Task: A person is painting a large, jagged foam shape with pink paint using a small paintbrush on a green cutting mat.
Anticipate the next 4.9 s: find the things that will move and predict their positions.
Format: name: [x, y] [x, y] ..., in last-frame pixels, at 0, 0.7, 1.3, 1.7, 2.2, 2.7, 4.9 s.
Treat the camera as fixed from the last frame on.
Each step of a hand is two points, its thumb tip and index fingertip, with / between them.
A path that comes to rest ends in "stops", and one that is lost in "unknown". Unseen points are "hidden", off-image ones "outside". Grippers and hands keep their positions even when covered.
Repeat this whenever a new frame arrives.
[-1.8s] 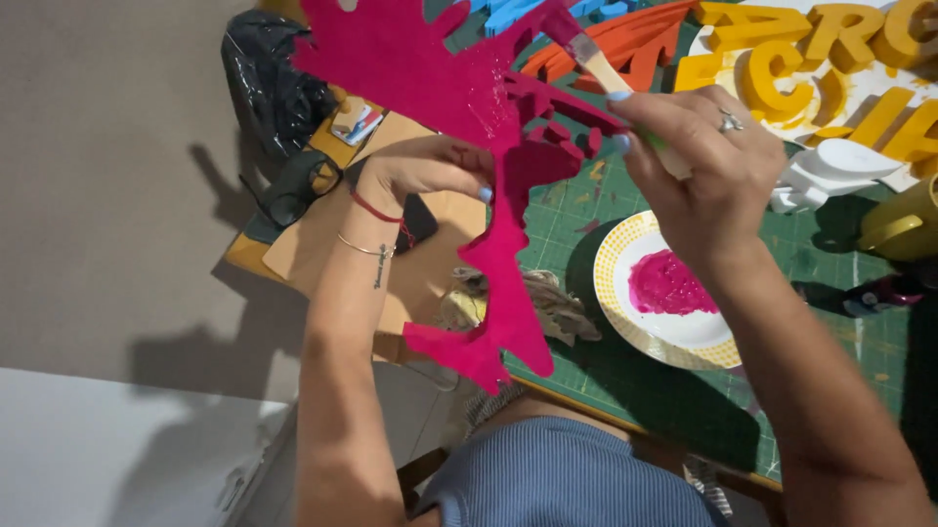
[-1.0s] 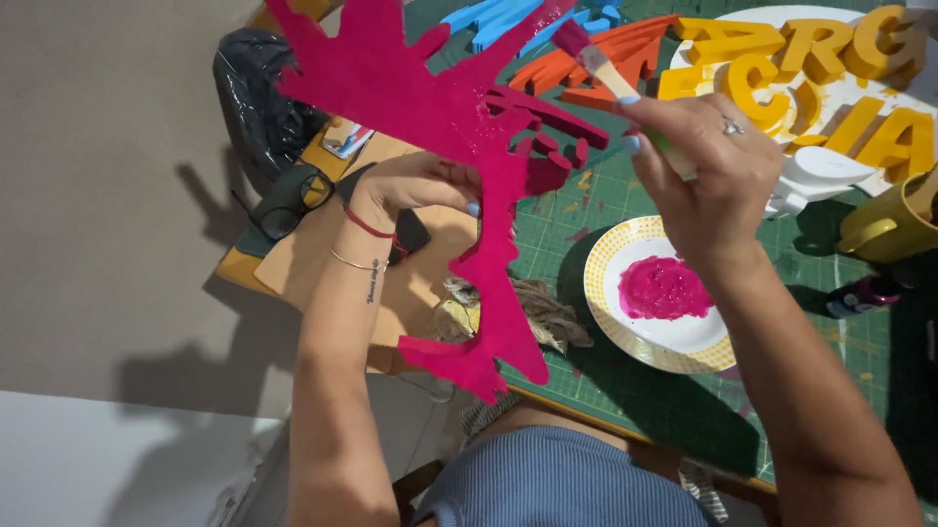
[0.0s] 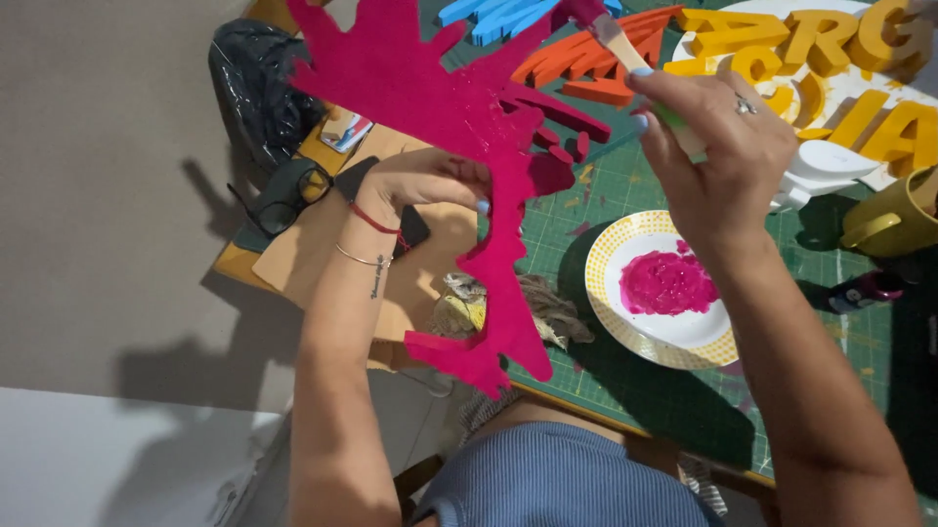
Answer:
large jagged pink foam shape: [478, 123] [483, 123] [509, 129] [508, 121] [510, 122] [512, 122] [523, 127]
small wooden-handled paintbrush: [624, 50] [600, 101] [520, 69] [563, 84] [563, 48] outside hidden
left hand: [486, 203]/[493, 200] [496, 207]/[503, 208] [522, 222]/[538, 229] [519, 213]/[507, 221] [520, 216]/[516, 223] [517, 216]/[528, 207] [523, 218]/[534, 219]
right hand: [645, 103]/[638, 82] [627, 152]/[622, 130] [554, 111]/[543, 95] [599, 123]/[585, 113] [603, 84]/[586, 72] [618, 42]/[604, 22] unknown

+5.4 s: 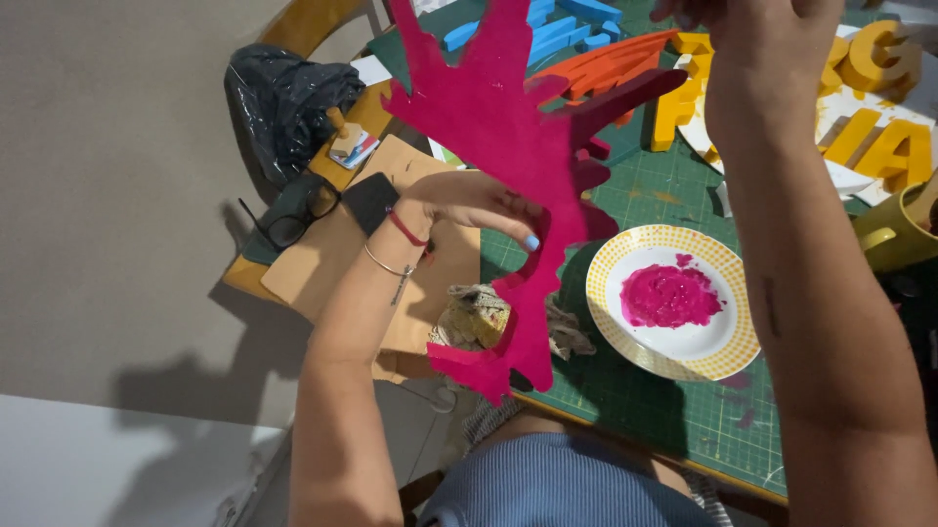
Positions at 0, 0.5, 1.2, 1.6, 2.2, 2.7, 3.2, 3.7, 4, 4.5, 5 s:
small wooden-handled paintbrush: hidden hidden [652, 153] [597, 124] [617, 133] [602, 184] [603, 155] [620, 152] [633, 165] [639, 141] [647, 127]

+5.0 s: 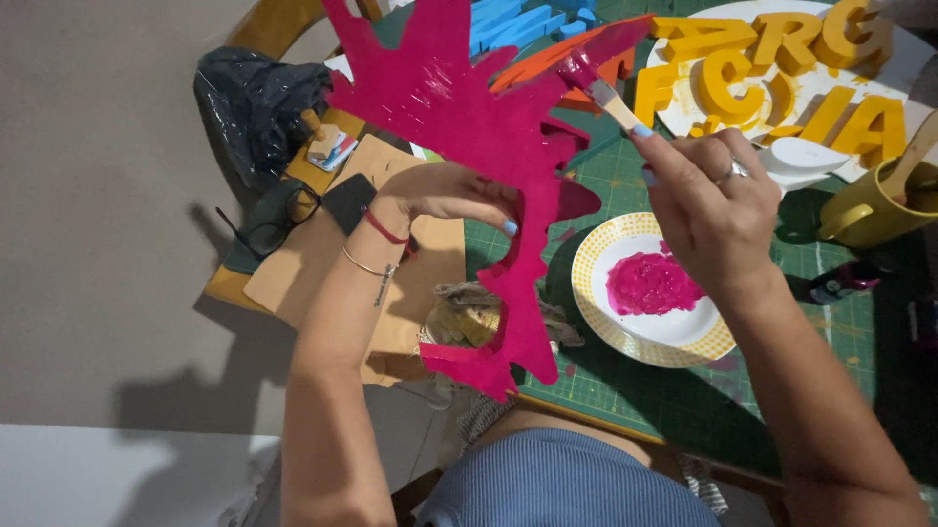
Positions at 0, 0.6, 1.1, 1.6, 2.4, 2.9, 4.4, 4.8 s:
small wooden-handled paintbrush: [620, 111] [687, 88] [687, 98] [676, 104] [676, 107] [707, 96] [653, 223] [623, 237]
left hand: [513, 223]/[518, 224] [511, 218]/[516, 226] [513, 220]/[518, 225] [515, 220]/[521, 226] [455, 243]/[510, 224] [501, 231]/[493, 227] [499, 208]/[508, 213] [516, 210]/[531, 212]
right hand: [664, 155]/[641, 136] [736, 155]/[715, 124] [723, 157]/[728, 98] [704, 152]/[714, 110] [712, 144]/[705, 110] [739, 134]/[745, 101] [674, 251]/[682, 234] [673, 263]/[646, 262]

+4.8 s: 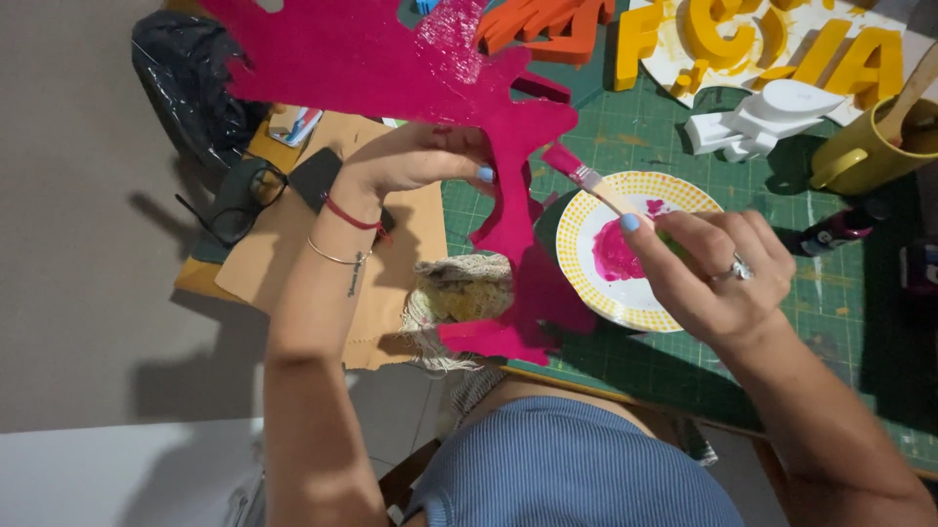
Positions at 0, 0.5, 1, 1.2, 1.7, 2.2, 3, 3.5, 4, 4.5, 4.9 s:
large jagged pink foam shape: [466, 97] [470, 99] [474, 113] [475, 114] [469, 103] [468, 106] [455, 80] [458, 78] [455, 80] [466, 78] [455, 70]
small wooden-handled paintbrush: [607, 198] [595, 188] [637, 172] [621, 164] [643, 172] [635, 183] [623, 224] [548, 250] [561, 269] [570, 216] [586, 239]
left hand: [492, 174]/[509, 175] [529, 182]/[529, 172] [510, 182]/[533, 178] [513, 181]/[538, 183] [501, 174]/[522, 169] [505, 175]/[523, 186] [487, 143]/[509, 135] [495, 142]/[515, 122] [501, 135]/[514, 130] [494, 127]/[518, 119] [505, 110]/[528, 100]
right hand: [661, 222]/[631, 223] [643, 216]/[609, 216] [687, 201]/[665, 194] [668, 207]/[648, 180] [671, 214]/[675, 185] [675, 218]/[654, 197] [669, 259]/[642, 236] [580, 287]/[564, 267] [593, 313]/[577, 288] [608, 250]/[595, 233] [628, 269]/[602, 249]

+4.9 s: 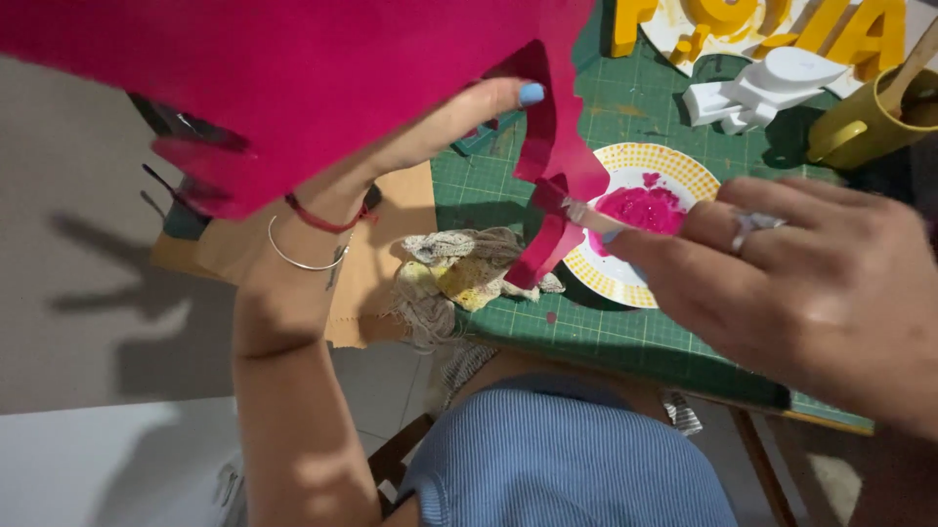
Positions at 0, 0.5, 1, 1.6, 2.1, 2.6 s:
large jagged pink foam shape: [447, 29] [417, 6] [398, 16] [361, 17] outside outside
small wooden-handled paintbrush: [598, 221] [674, 267] [711, 252] [777, 209] [702, 243] [693, 247]
left hand: [503, 76]/[526, 66] [451, 45]/[463, 42] [440, 65]/[451, 53] [313, 79]/[358, 38] unknown
right hand: [637, 252]/[610, 231] [720, 321]/[706, 278] [752, 273]/[729, 263] [806, 243]/[788, 212] [721, 261]/[718, 239] [624, 106]/[605, 91]

